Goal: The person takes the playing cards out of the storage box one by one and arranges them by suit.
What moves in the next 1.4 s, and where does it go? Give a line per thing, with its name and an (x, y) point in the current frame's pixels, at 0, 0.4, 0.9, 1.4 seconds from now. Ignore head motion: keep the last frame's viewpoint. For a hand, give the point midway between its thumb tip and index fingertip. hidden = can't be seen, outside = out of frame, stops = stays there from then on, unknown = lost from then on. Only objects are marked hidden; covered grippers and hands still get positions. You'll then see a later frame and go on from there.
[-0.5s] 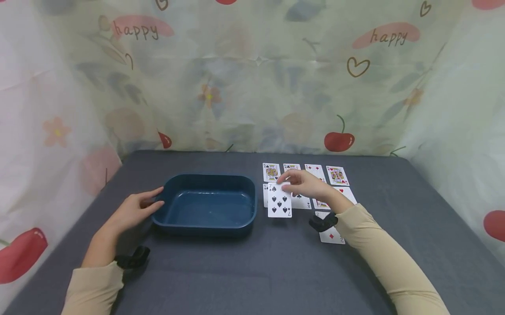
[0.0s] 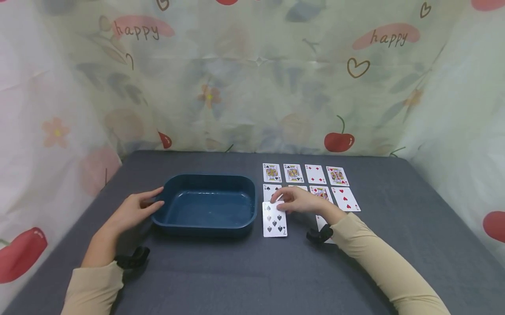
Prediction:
right hand: (274, 204) (275, 210) (280, 206) (298, 183)

